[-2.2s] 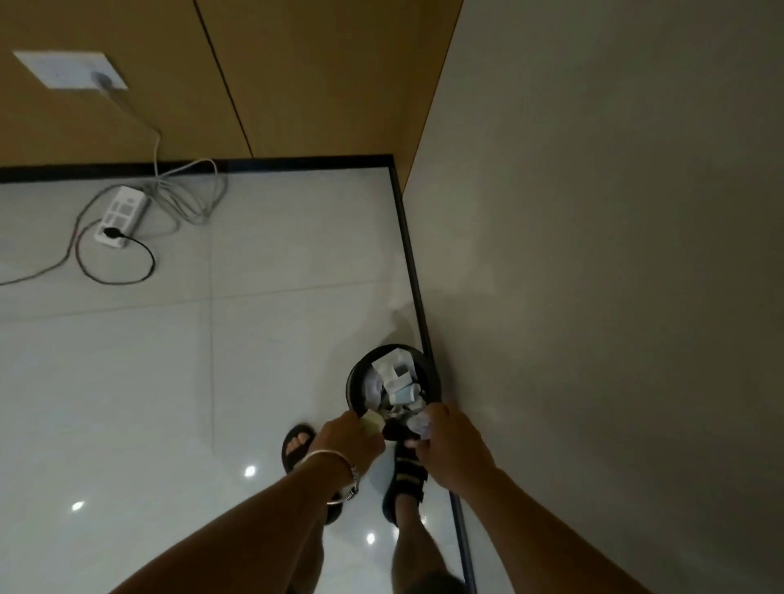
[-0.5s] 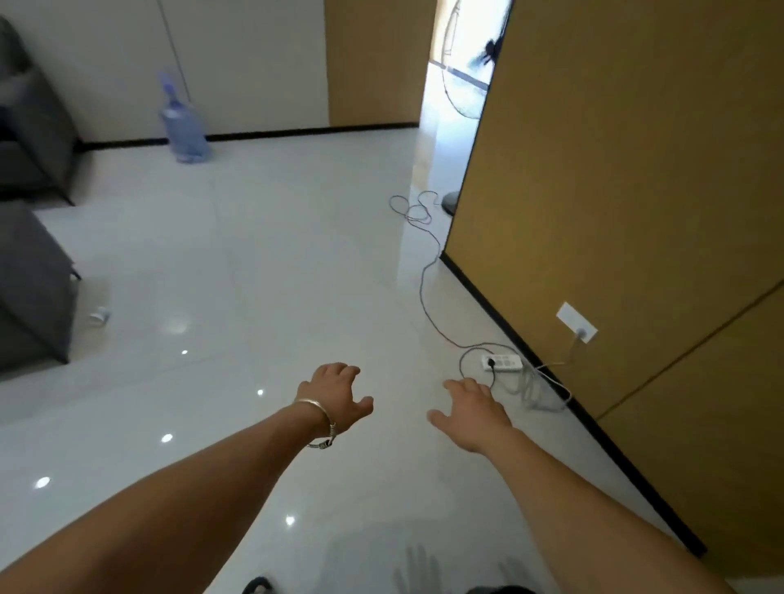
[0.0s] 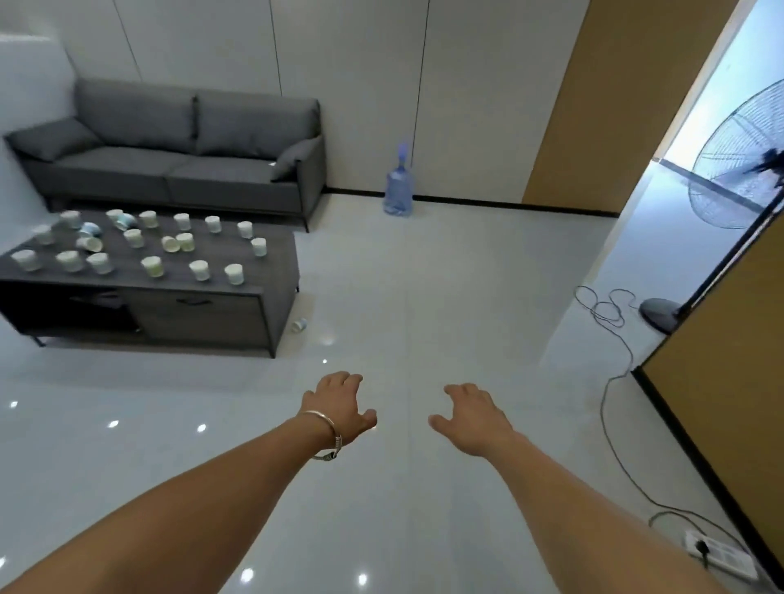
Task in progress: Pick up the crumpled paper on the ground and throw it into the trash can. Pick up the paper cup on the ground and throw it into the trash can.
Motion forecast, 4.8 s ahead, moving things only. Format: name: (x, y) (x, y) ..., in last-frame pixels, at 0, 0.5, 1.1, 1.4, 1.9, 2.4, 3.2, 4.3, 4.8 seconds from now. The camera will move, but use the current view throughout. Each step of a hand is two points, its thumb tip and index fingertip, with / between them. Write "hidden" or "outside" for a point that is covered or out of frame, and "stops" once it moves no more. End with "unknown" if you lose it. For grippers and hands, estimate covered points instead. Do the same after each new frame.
blue and white paper cup: (299, 325) (299, 325) (299, 325) (299, 325) (299, 325) (299, 325) (314, 314) (264, 281) (236, 291)
left hand: (374, 408)/(357, 372) (320, 310)/(302, 294) (297, 254)/(284, 250) (287, 238)/(276, 237) (304, 266)/(292, 271) (305, 316)/(296, 318) (313, 297)/(305, 303) (269, 257)/(254, 259) (247, 262)/(228, 270)
right hand: (430, 414)/(448, 383) (363, 313)/(371, 293) (329, 262)/(332, 251) (308, 244)/(311, 237) (315, 263)/(313, 260) (302, 313)/(300, 303) (314, 300)/(311, 294) (255, 251)/(248, 240) (256, 262)/(245, 258)

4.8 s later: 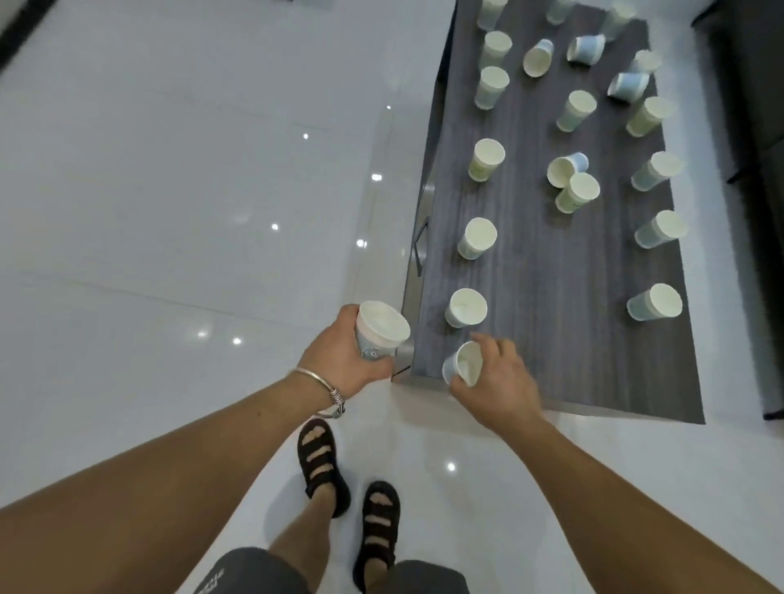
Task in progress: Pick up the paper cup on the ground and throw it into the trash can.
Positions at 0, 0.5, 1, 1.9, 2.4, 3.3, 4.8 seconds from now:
blue and white paper cup: (380, 329) (63, 446) outside hidden hidden outside hidden
blue and white paper cup: (463, 365) (76, 503) hidden hidden hidden outside hidden
left hand: (396, 360)/(370, 313) outside unknown
right hand: (451, 371)/(474, 336) (62, 537)/(63, 405) unknown

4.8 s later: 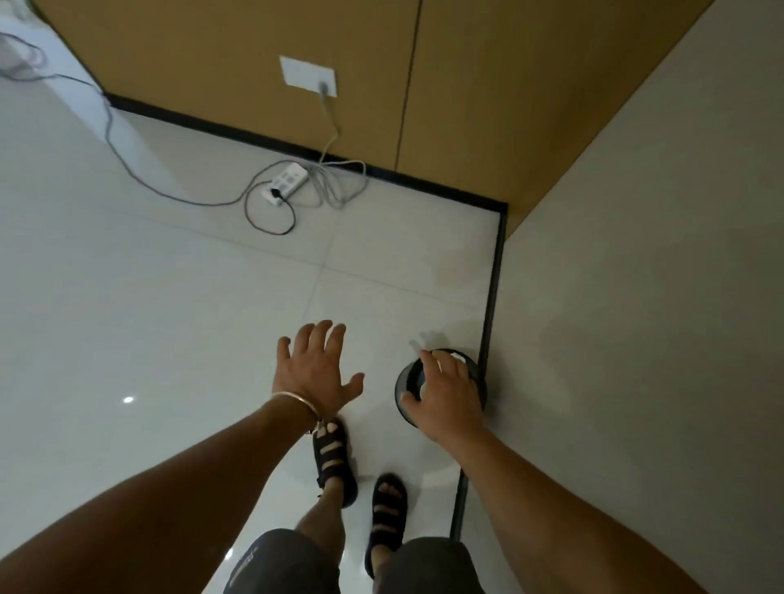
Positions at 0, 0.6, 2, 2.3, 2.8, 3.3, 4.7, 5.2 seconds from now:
left hand: (363, 371)/(339, 321) outside unknown
right hand: (403, 387)/(421, 346) outside unknown

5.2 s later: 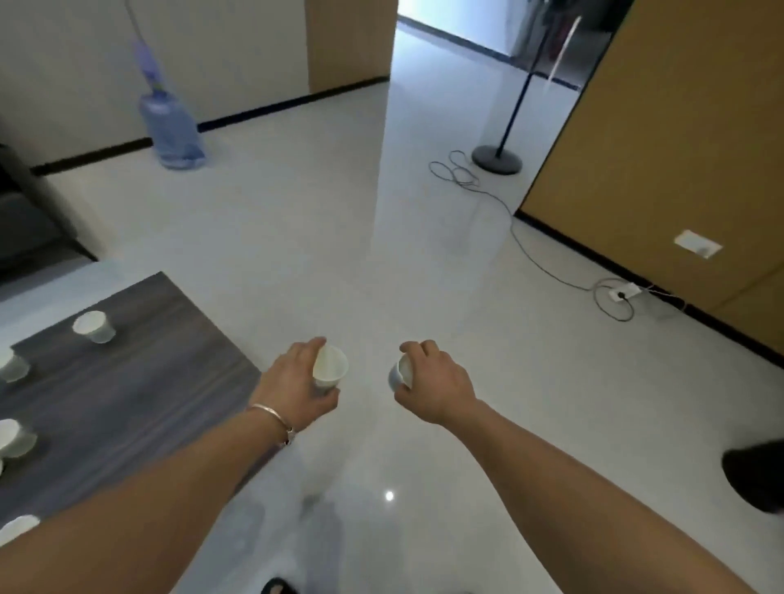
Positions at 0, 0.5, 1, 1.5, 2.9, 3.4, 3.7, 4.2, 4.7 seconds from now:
blue and white paper cup: (327, 367) (767, 477) outside outside outside outside stops
blue and white paper cup: (402, 372) outside outside outside outside outside outside hidden hidden
left hand: (338, 389)/(322, 338) outside/(775, 441) outside outside outside outside outside outside outside
right hand: (398, 384)/(402, 344) outside outside outside outside outside outside outside outside

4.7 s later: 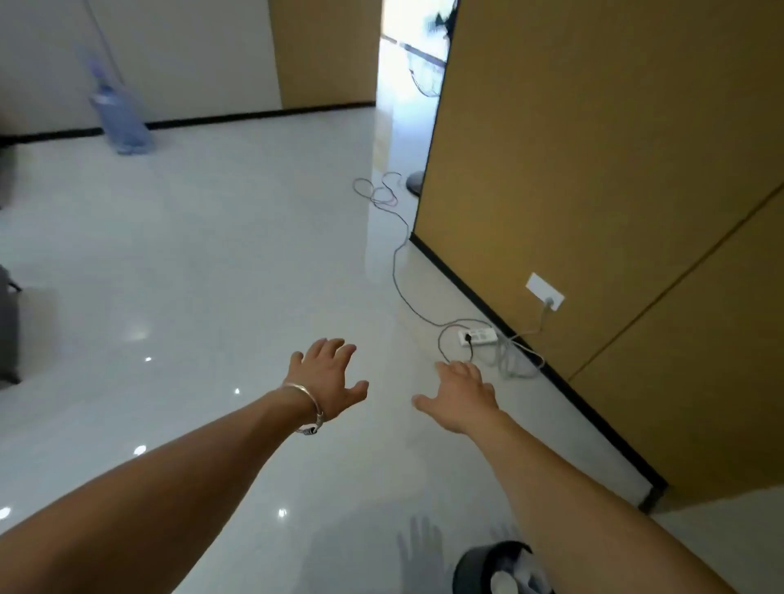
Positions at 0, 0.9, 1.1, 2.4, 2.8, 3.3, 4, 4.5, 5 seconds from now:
left hand: (366, 380)/(352, 342) outside outside outside outside outside outside outside outside
right hand: (414, 395)/(439, 360) outside outside outside outside outside outside outside outside

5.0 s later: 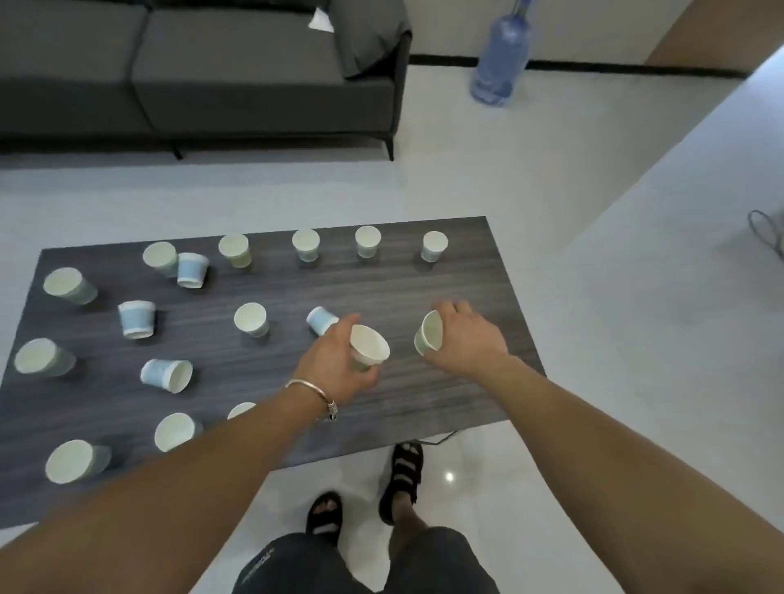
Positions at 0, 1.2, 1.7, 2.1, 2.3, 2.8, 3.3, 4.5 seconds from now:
green and white paper cup: (366, 347) outside outside outside outside outside outside outside
green and white paper cup: (429, 333) outside outside hidden hidden outside outside outside
left hand: (380, 368)/(361, 318) outside outside outside outside outside outside outside
right hand: (422, 350)/(436, 312) outside outside unknown

